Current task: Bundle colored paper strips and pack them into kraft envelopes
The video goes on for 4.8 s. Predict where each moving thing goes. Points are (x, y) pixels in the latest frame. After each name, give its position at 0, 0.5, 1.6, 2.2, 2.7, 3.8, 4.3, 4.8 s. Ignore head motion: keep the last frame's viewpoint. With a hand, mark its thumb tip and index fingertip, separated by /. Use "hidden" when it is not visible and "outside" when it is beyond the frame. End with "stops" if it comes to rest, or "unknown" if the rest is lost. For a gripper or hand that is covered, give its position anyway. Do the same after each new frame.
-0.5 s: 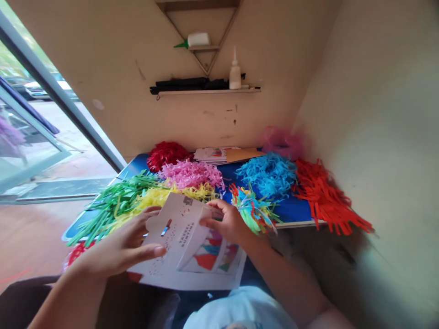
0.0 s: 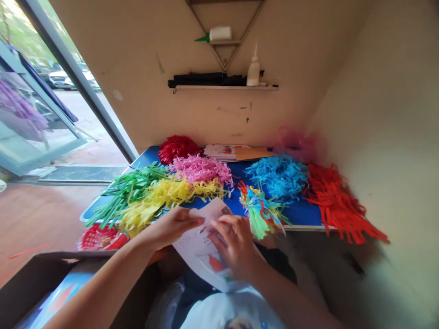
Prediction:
white printed paper packet: (204, 245) (232, 246) (232, 288) (228, 277) (255, 247) (268, 258) (271, 260) (261, 286)
left hand: (207, 221)/(197, 234) (213, 243)/(221, 240) unknown
right hand: (216, 234)/(214, 224) (260, 267)/(260, 224) (264, 325)/(245, 259) (246, 281)/(248, 274) (279, 238)/(279, 243) (301, 249)/(287, 234) unknown

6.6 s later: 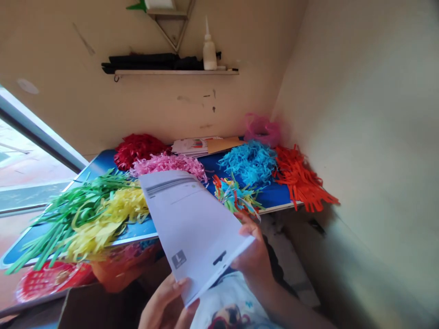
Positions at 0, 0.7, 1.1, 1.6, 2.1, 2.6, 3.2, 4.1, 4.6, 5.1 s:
white printed paper packet: (192, 228) (169, 204) (186, 208) (178, 199) (186, 204) (180, 211) (183, 212) (181, 220) (195, 201) (214, 288)
left hand: (195, 293)/(183, 284) (206, 287)/(205, 293) (210, 287)/(202, 283) (214, 277)/(205, 272) (207, 263)/(165, 243) (202, 251)/(197, 244) (207, 250)/(203, 238) (225, 274)/(214, 256) (206, 264)/(197, 246) (176, 298)/(175, 312)
right hand: (232, 265)/(242, 237) (226, 242)/(245, 215) (230, 242)/(250, 213) (231, 240)/(252, 214) (231, 244)/(249, 219) (227, 249)/(244, 225) (228, 251)/(244, 227) (231, 243)/(248, 228) (231, 237)/(237, 226) unknown

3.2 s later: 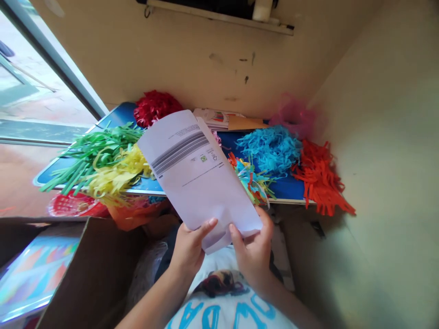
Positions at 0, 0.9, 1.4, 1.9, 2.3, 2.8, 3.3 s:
white printed paper packet: (198, 178) (193, 185) (211, 170) (222, 253) (245, 226) (238, 220) (236, 220)
left hand: (217, 218)/(211, 207) (229, 243)/(219, 225) (213, 230)/(205, 212) (186, 251)/(183, 262) (226, 210)/(224, 202) (219, 191)/(217, 193) (216, 190)/(215, 191)
right hand: (234, 225)/(255, 208) (238, 219)/(258, 210) (241, 213)/(247, 205) unknown

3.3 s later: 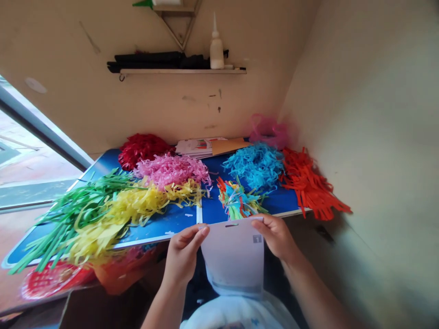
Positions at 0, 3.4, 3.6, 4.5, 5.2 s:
white printed paper packet: (234, 257) outside (233, 328) (242, 297) (243, 278)
brown kraft envelope: (228, 145) (235, 308) (238, 289) (205, 269) (209, 247)
right hand: (253, 220)/(246, 225) (271, 280)/(264, 278) (263, 253)/(259, 251) (205, 263)/(205, 263) (209, 238)/(212, 240)

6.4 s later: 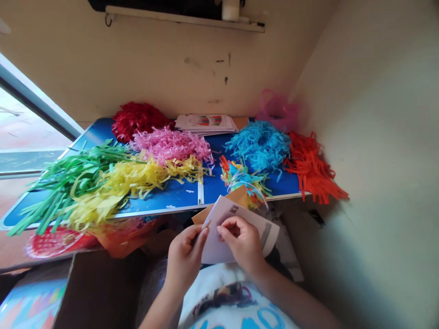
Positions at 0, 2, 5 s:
white printed paper packet: (239, 230) (199, 189) (239, 243)
brown kraft envelope: (228, 202) (178, 213) (178, 213)
left hand: (209, 229)/(212, 230) (188, 204)/(193, 187) (203, 229)/(204, 215)
right hand: (219, 225)/(221, 231) (230, 182)/(230, 168) unknown

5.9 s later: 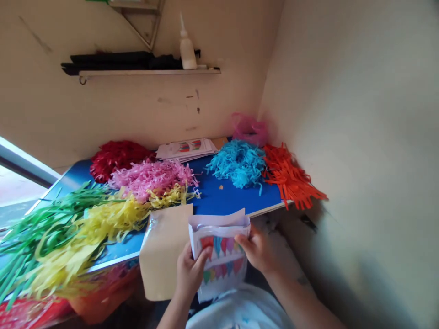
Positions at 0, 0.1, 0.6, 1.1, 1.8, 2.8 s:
white printed paper packet: (221, 254) (222, 255) (215, 250) (212, 246) (212, 248) (211, 251)
left hand: (210, 247)/(207, 247) (205, 244)/(206, 243) (195, 240)/(189, 224) (190, 227)/(190, 227) (190, 229)/(193, 225) (193, 239)/(195, 234)
right hand: (236, 235)/(232, 226) (235, 228)/(232, 225) (234, 223)/(238, 214) (229, 222)/(228, 216) (229, 222)/(224, 214) (228, 226)/(225, 222)

